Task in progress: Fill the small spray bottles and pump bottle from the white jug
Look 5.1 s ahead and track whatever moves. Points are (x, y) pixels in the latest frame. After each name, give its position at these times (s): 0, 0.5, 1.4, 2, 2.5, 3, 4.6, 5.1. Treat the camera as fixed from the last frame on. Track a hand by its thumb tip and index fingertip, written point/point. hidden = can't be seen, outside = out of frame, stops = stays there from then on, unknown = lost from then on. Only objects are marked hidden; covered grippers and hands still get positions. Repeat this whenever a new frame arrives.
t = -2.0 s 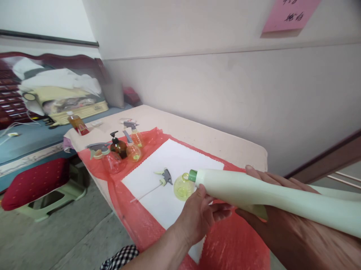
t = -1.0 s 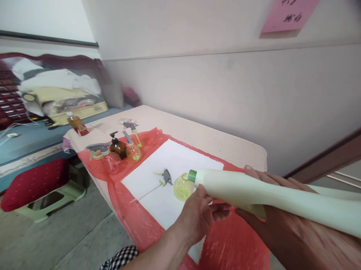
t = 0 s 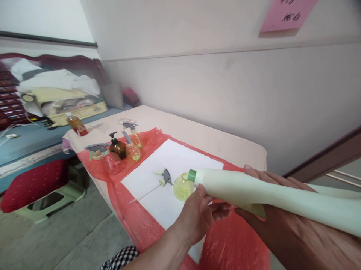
white jug with green spout: (279, 195) (278, 195) (278, 195) (277, 195) (277, 195) (278, 195) (272, 183) (235, 173)
left hand: (200, 182)/(221, 186) (200, 182)/(221, 187) (200, 182)/(221, 187) (200, 183)/(222, 187) (200, 182)/(222, 186) (200, 182)/(221, 186) (202, 183)/(212, 174) (159, 158)/(172, 154)

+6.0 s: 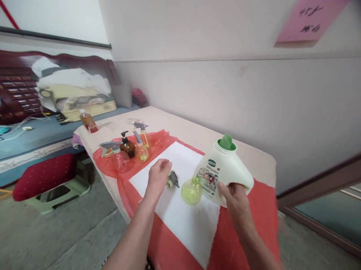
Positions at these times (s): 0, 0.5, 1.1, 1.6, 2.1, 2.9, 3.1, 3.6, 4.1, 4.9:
ribbed yellow spray bottle: (191, 192) (191, 192) (191, 191) (191, 191) (196, 195) (199, 205) (201, 205) (199, 207) (187, 187) (193, 185)
gray spray head with yellow-green collar: (173, 180) (173, 178) (159, 151) (156, 152) (195, 168) (184, 160) (185, 160) (182, 161) (163, 157) (165, 158)
left hand: (172, 162)/(170, 163) (172, 186)/(173, 184) (162, 155)/(162, 153) (165, 159)/(163, 154) (203, 177)/(200, 173) (188, 167)/(191, 166) (189, 168)/(192, 167) (186, 167)/(188, 169) (168, 159)/(169, 162) (172, 161)/(173, 161)
right hand: (219, 181)/(223, 174) (212, 201)/(218, 190) (188, 197)/(199, 180) (190, 197)/(197, 180) (189, 196)/(199, 178) (203, 201)/(199, 184) (205, 200)/(199, 184) (209, 192)/(197, 190) (192, 204)/(201, 186) (198, 197)/(201, 180)

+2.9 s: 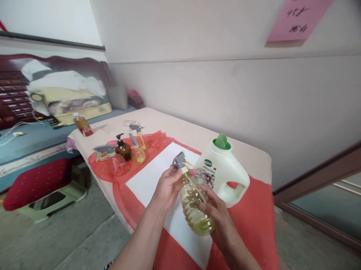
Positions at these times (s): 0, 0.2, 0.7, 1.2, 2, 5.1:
ribbed yellow spray bottle: (195, 206) (197, 206) (195, 208) (183, 189) (188, 187) (247, 166)
gray spray head with yellow-green collar: (180, 161) (181, 161) (178, 162) (158, 159) (160, 160) (256, 150)
left hand: (183, 168)/(187, 167) (184, 169)/(188, 168) (181, 168)/(184, 170) (164, 161)/(165, 163) (168, 163)/(169, 163) (125, 154)/(120, 150)
right hand: (199, 202)/(196, 185) (201, 202)/(195, 185) (205, 193)/(194, 191) (188, 206)/(198, 186) (194, 198)/(198, 181) unknown

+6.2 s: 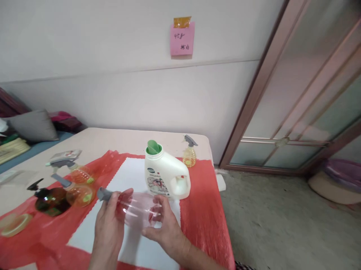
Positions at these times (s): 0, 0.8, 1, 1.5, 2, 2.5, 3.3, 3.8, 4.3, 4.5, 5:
white jug with green spout: (165, 175) (165, 175) (165, 175) (165, 175) (165, 175) (165, 175) (165, 175) (165, 175) (165, 175) (165, 174) (178, 171)
clear pink spray bottle: (140, 210) (141, 222) (141, 219) (140, 225) (141, 223) (140, 236) (148, 217) (145, 215) (142, 213) stops
gray spray head with pale green trigger: (105, 195) (118, 191) (118, 192) (113, 191) (114, 193) (121, 190) (100, 194) (127, 197) (127, 196) (117, 195) (86, 201)
left hand: (117, 191)/(120, 193) (129, 195)/(129, 194) (130, 194)/(130, 194) (123, 195)/(124, 193) (125, 192)/(126, 193) (126, 194)/(129, 194) (107, 194)/(111, 198) (137, 203)/(135, 199) (132, 201)/(130, 202) (129, 198)/(125, 197) (105, 195)/(102, 199)
right hand: (143, 231)/(154, 200) (146, 243)/(145, 205) (142, 250)/(147, 200) (151, 228)/(146, 210) (140, 249)/(145, 203) (150, 247)/(139, 218) (143, 241)/(150, 202) unknown

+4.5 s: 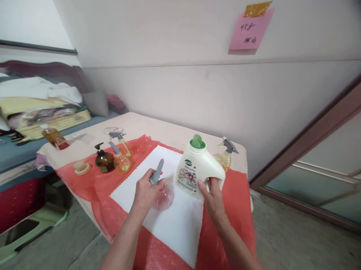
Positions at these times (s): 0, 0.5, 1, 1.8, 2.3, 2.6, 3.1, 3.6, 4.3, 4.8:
white jug with green spout: (199, 170) (218, 171) (221, 174) (228, 180) (227, 180) (229, 180) (227, 179) (229, 179) (229, 179) (232, 179)
gray spray head with pale green trigger: (157, 173) (136, 168) (131, 166) (134, 167) (132, 167) stops
left hand: (164, 179)/(160, 177) (147, 169)/(144, 172) (142, 167)/(138, 170) stops
right hand: (201, 179)/(205, 169) (214, 178)/(231, 155) unknown

